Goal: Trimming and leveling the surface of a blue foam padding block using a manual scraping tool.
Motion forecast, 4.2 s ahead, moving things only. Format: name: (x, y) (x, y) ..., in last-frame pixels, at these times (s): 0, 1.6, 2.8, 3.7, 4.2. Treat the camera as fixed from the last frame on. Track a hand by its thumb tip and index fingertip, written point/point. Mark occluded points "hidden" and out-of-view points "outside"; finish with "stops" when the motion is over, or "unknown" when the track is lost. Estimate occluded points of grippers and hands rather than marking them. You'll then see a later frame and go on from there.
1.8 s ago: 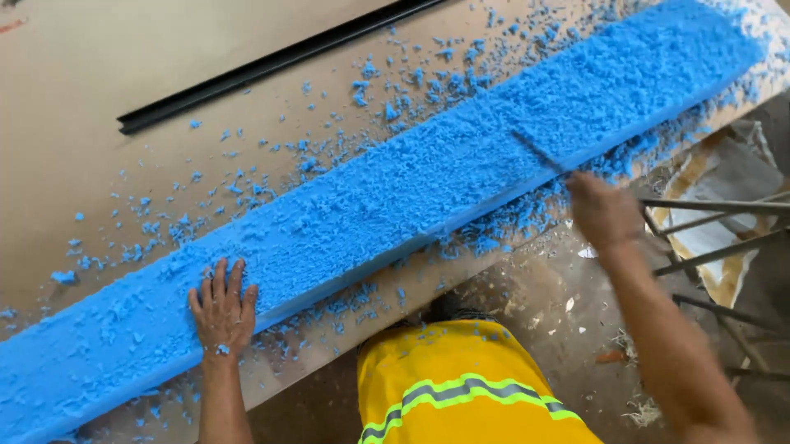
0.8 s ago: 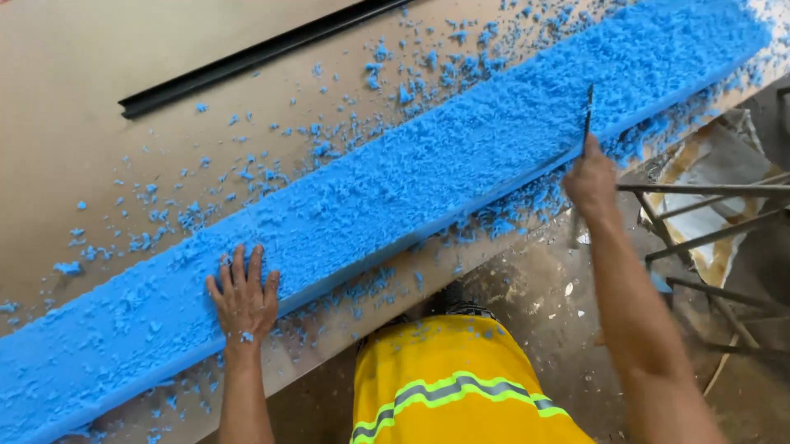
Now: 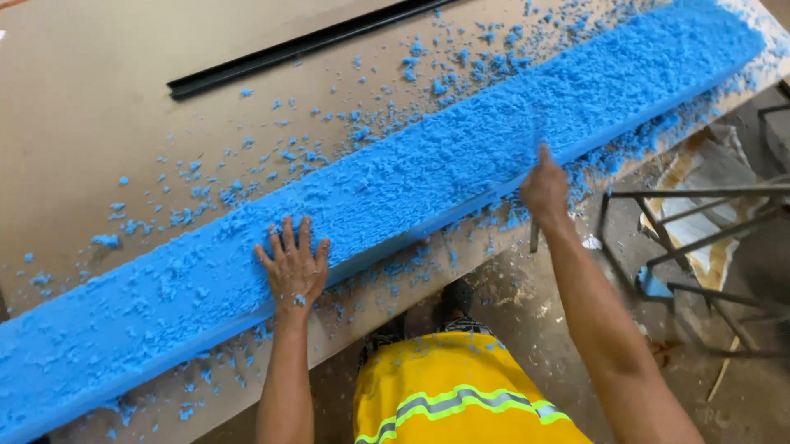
serrated metal scraping blade: (541, 154) (529, 297) (277, 330) (477, 230) (464, 231)
left hand: (328, 240)/(306, 219) (293, 269)/(275, 243) (198, 291)/(180, 273) (194, 287)/(184, 269) (198, 283)/(188, 266)
right hand: (522, 184)/(528, 157) (527, 310)/(523, 299) (289, 350)/(278, 318) (463, 242)/(463, 240) (468, 244)/(462, 229)

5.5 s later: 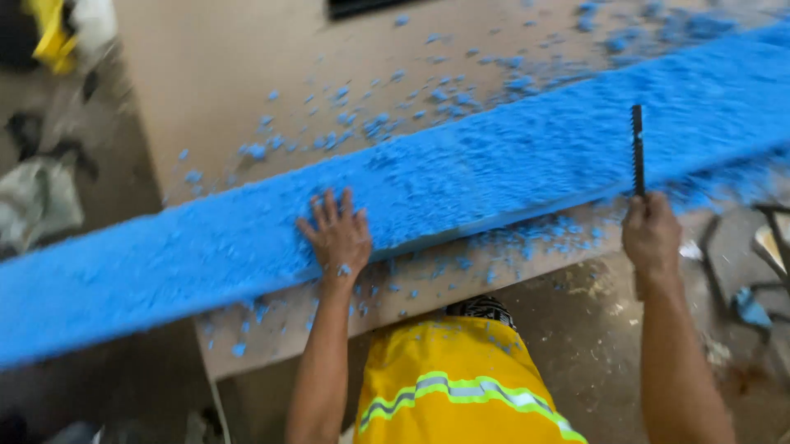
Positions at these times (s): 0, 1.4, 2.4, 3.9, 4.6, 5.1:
long blue foam block: (401, 191) (401, 191) (401, 191) (267, 230) (336, 226) (381, 224)
serrated metal scraping blade: (639, 191) (389, 252) (419, 245) hidden (432, 296) (448, 324)
left hand: (361, 213)/(348, 190) (198, 263)/(191, 237) (204, 265)/(196, 235) outside/(26, 308) unknown
right hand: (637, 199)/(638, 203) (381, 280)/(384, 265) (414, 266)/(402, 237) unknown

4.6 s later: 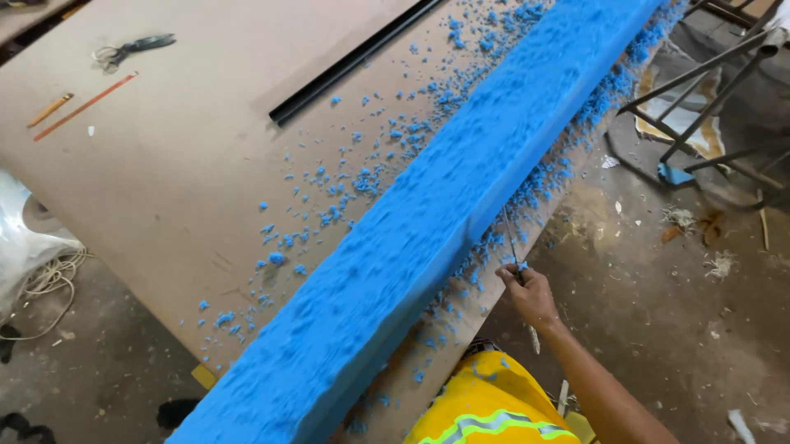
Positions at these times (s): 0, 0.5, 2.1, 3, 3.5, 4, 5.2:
long blue foam block: (378, 274) (410, 256) (392, 257) stops
serrated metal scraping blade: (516, 263) (545, 274) (634, 286) (463, 294) (451, 300) (567, 231) (545, 191)
right hand: (502, 273)/(501, 274) (533, 277)/(531, 286) (629, 288)/(632, 286) (469, 311)/(464, 295) (478, 307)/(472, 288) (569, 237)/(567, 226) (532, 220)/(535, 195)

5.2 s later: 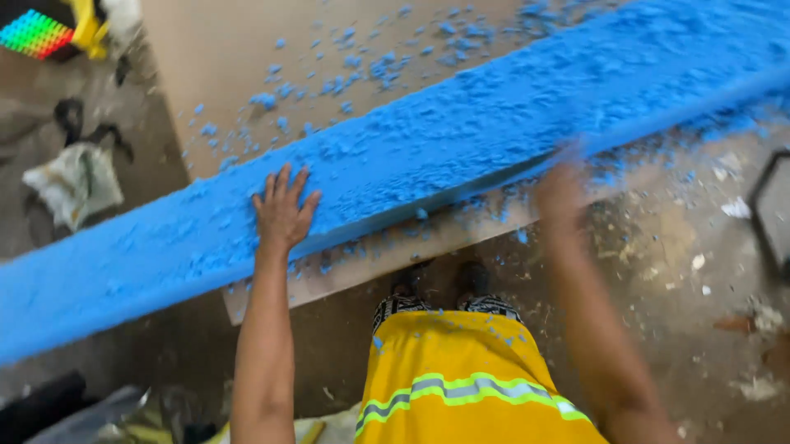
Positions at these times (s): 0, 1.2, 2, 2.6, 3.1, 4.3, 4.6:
serrated metal scraping blade: (565, 160) (493, 195) (452, 198) outside (545, 174) (679, 109) (497, 194)
left hand: (316, 196)/(303, 174) (249, 224)/(240, 205) (258, 205)/(244, 193) (254, 196)/(234, 195) (253, 187)/(231, 193) (266, 199)/(240, 191) (262, 200)/(235, 193)
right hand: (530, 187)/(551, 161) (499, 226)/(494, 215) (498, 211)/(476, 195) outside (565, 198)/(563, 170) (642, 145)/(648, 137) (495, 224)/(499, 195)

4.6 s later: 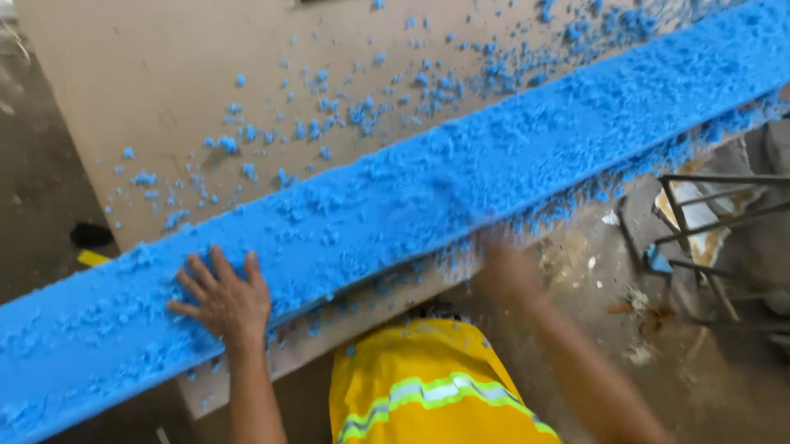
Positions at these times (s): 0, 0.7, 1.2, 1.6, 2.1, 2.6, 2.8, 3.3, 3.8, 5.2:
serrated metal scraping blade: (481, 229) (396, 253) (453, 240) (450, 243) (437, 250) (477, 203) (427, 231) (476, 213) (590, 153) (581, 162)
left hand: (250, 255)/(213, 250) (253, 250)/(219, 240) (252, 251)/(223, 241) (249, 249)/(219, 239) (246, 252)/(217, 240) (249, 245)/(226, 239) (251, 245)/(230, 239) (247, 251)/(229, 242) (246, 248)/(227, 243) (361, 216)/(324, 199)
right hand: (483, 259)/(483, 230) (408, 284)/(412, 271) (446, 276)/(448, 253) (441, 274)/(449, 249) (443, 264)/(429, 241) (471, 214)/(484, 214) (446, 246)/(441, 233) (500, 222)/(482, 210) (579, 165)/(582, 168) (549, 196)/(558, 181)

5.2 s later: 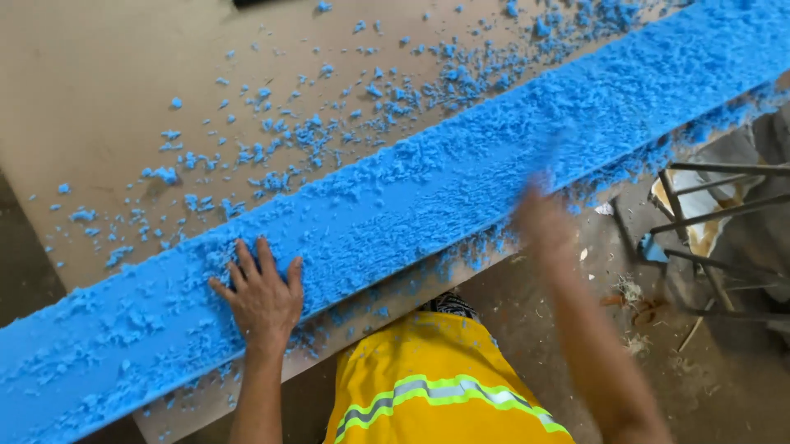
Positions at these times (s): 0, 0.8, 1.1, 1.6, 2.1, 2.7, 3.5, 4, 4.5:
serrated metal scraping blade: (537, 185) (475, 214) (517, 207) (440, 246) (339, 304) (498, 228) (532, 209) (468, 223) (559, 160)
left hand: (297, 258)/(259, 240) (296, 258)/(258, 240) (293, 259)/(261, 240) (293, 264)/(264, 243) (276, 274)/(247, 247) (234, 298)/(216, 264) (254, 289)/(237, 255) (379, 245)/(354, 222) (386, 229)/(355, 209)
right hand: (504, 222)/(514, 204) (471, 246)/(474, 220) (492, 244)/(496, 226) (433, 273)/(437, 256) (355, 324)/(337, 292) (481, 233)/(494, 229) (520, 218)/(520, 214) (488, 228)/(490, 222) (573, 179)/(560, 169)

